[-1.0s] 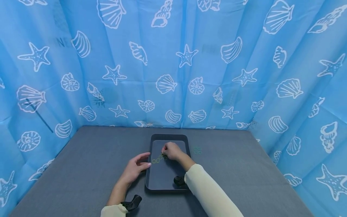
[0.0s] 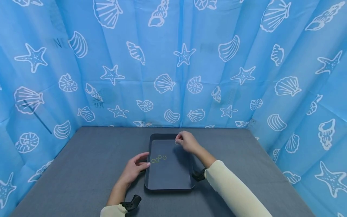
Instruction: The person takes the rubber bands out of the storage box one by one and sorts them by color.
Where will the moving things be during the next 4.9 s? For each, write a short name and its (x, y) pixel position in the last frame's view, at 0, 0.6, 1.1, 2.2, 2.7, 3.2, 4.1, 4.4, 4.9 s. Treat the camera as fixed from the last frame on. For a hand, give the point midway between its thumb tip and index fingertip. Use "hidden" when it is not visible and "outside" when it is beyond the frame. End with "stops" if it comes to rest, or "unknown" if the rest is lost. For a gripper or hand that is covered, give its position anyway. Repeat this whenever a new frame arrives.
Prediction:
yellow rubber band: (176, 143) (189, 141) (197, 144) (202, 148) stops
right hand: (180, 142) (193, 139) (201, 143) (207, 146) (205, 143) (198, 136) (177, 136) (171, 141) (167, 153)

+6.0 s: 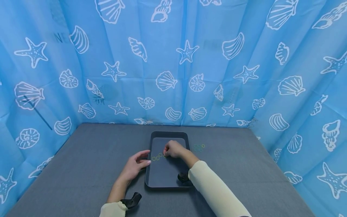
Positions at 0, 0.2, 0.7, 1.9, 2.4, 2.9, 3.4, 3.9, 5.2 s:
yellow rubber band: (164, 155) (164, 155) (164, 153) (175, 140) (182, 141) (189, 142) (195, 146) (202, 149) (205, 150)
right hand: (168, 155) (168, 155) (168, 152) (178, 139) (186, 139) (193, 141) (200, 144) (206, 148) (208, 144)

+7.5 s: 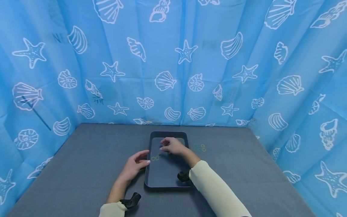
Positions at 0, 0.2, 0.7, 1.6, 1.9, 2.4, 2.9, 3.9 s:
yellow rubber band: (159, 154) (159, 154) (159, 154) (160, 155) (159, 155) (162, 150) (166, 141) (186, 136)
right hand: (164, 147) (163, 149) (161, 152) (163, 155) (163, 154) (166, 148) (170, 140) (190, 135)

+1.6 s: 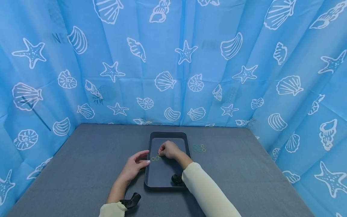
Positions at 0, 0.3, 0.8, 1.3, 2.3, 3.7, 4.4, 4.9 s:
yellow rubber band: (159, 155) (159, 155) (161, 150) (166, 141) (186, 136) (205, 145) stops
right hand: (163, 155) (163, 154) (165, 148) (170, 140) (189, 135) (209, 144) stops

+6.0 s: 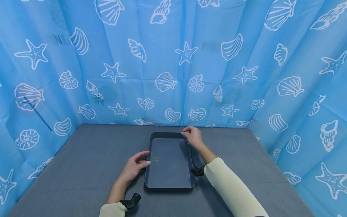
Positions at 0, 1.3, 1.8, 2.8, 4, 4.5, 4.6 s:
yellow rubber band: (157, 159) (157, 159) (157, 159) (157, 157) (171, 138) (179, 137) (181, 137)
right hand: (186, 133) (161, 154) (159, 157) (161, 156) (174, 136) (184, 136) (185, 136)

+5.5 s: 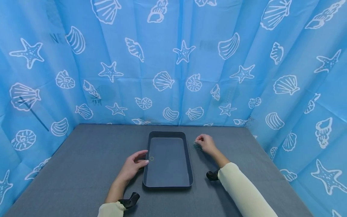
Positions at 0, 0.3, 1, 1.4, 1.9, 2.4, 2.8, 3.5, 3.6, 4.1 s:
yellow rubber band: (195, 143) (200, 146) (206, 148) stops
right hand: (200, 141) (205, 144) (209, 147) (210, 147) (210, 147) (207, 140) (198, 133) (177, 132) (174, 133) (161, 142)

